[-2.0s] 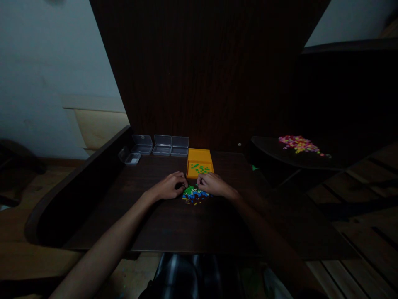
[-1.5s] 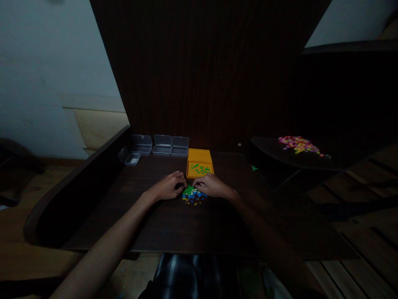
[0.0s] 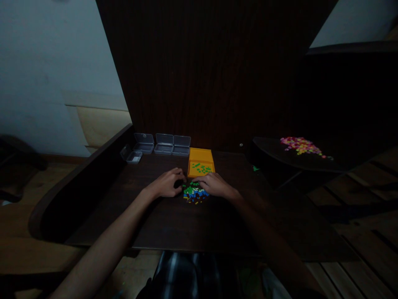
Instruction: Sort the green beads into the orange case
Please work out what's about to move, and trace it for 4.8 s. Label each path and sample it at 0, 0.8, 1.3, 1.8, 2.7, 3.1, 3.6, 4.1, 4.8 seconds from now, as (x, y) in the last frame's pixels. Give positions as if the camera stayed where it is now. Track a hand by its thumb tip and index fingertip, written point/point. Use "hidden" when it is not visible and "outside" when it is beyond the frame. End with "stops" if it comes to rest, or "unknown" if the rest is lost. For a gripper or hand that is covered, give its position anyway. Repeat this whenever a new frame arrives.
left hand: (181, 187)/(186, 184) (182, 186)/(187, 186) (183, 186)/(187, 184) (186, 184)/(187, 185) (192, 185)/(193, 182) stops
right hand: (200, 183)/(192, 182) (201, 184)/(197, 183) (198, 185)/(191, 181) (196, 186)/(194, 183) (201, 172)/(199, 173) (200, 167)/(199, 167) (201, 167)/(199, 166) (201, 183)/(199, 183) (197, 173)/(200, 168)

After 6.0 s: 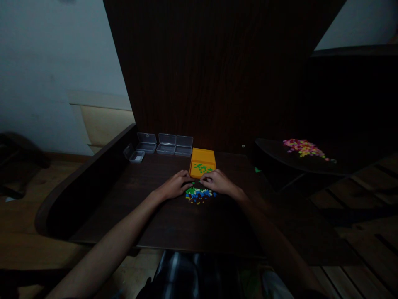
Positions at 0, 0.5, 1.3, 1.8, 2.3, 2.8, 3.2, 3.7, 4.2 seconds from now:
green beads: hidden hidden hidden hidden (195, 184) (198, 184) (199, 183) (200, 172) hidden
left hand: (192, 186)/(197, 182) (193, 185)/(194, 186) (190, 185)/(192, 185) (190, 186)/(192, 186) (192, 186)/(194, 186) (192, 185)/(197, 186) (192, 186)/(194, 188) (193, 184)/(193, 187) (194, 171)/(195, 174)
right hand: (202, 182)/(200, 183) (198, 169)/(196, 170) (204, 178)/(202, 177) (197, 185)/(191, 184) (198, 186)/(195, 185) (203, 186)/(198, 186) (202, 184)/(199, 184) (201, 172)/(200, 173) (212, 170)/(209, 169)

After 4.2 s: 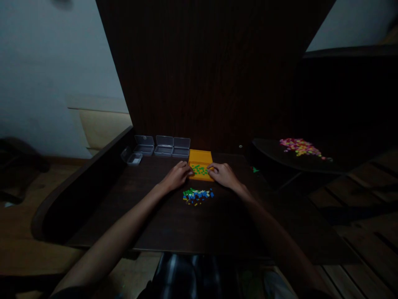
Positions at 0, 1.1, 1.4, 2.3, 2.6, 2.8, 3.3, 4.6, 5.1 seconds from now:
left hand: (191, 172)/(192, 175) (189, 168)/(194, 168) (188, 169)/(192, 171) (192, 173)/(196, 174) (192, 173)/(196, 173) (193, 174)/(195, 175) (196, 175)/(195, 176) (190, 175)/(194, 173) (190, 189)/(195, 190)
right hand: (209, 170)/(207, 170) (212, 174)/(209, 174) (212, 175)/(209, 175) (211, 177)/(208, 177) (212, 177)/(209, 177) (212, 177)/(209, 177) (212, 177)/(209, 177) (205, 184)/(202, 184) (202, 193)/(197, 192)

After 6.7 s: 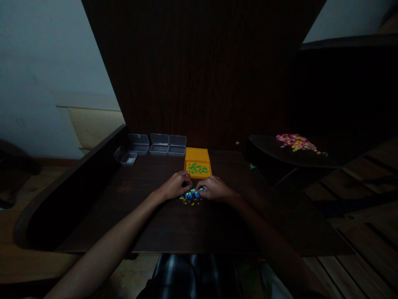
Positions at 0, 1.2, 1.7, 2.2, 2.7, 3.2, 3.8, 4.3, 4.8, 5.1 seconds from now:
left hand: (190, 186)/(192, 188) (193, 174)/(194, 176) (193, 174)/(194, 176) (189, 170)/(191, 171) (186, 174)/(189, 173) (187, 178)/(188, 179) (187, 179)/(188, 181) (182, 176)/(187, 175) (179, 189)/(185, 189) (180, 191)/(184, 191)
right hand: (199, 192)/(195, 191) (204, 172)/(201, 171) (196, 176)/(195, 176) (203, 171)/(202, 171) (209, 170)/(208, 170) (209, 173)/(207, 173) (210, 172)/(207, 173) (212, 175)/(205, 176) (212, 173)/(206, 174) (194, 190)/(189, 190)

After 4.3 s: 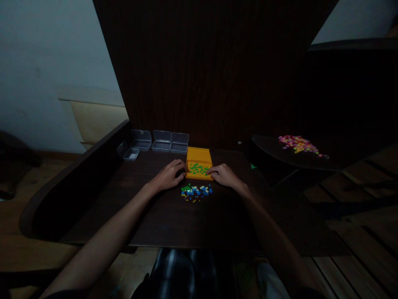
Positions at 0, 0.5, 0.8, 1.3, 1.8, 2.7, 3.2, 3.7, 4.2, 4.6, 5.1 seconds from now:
green beads: hidden hidden hidden (194, 189) (196, 190) (198, 188) (197, 189) (197, 188) (206, 174) (205, 173) (202, 172)
green beads: hidden (185, 188) (185, 187) (187, 189) (188, 189) (189, 187) (189, 188) (189, 188) (190, 186) (190, 185) (190, 181)
left hand: (184, 174)/(188, 173) (180, 186)/(186, 186) (181, 189)/(185, 188) (183, 189)/(190, 191) (185, 189)/(191, 191) (186, 189)/(190, 191) (185, 189)/(192, 190) (188, 190)/(190, 192) (189, 188)/(190, 188) (188, 187)/(190, 188) (190, 183)/(191, 183)
right hand: (213, 174)/(206, 175) (213, 172)/(207, 173) (195, 187)/(190, 188) (198, 191)/(192, 191) (199, 191)/(193, 191) (201, 192)/(197, 193) (199, 194)/(197, 193) (199, 192)/(196, 192) (207, 177)/(205, 177) (205, 174)/(204, 175) (204, 174)/(201, 173)

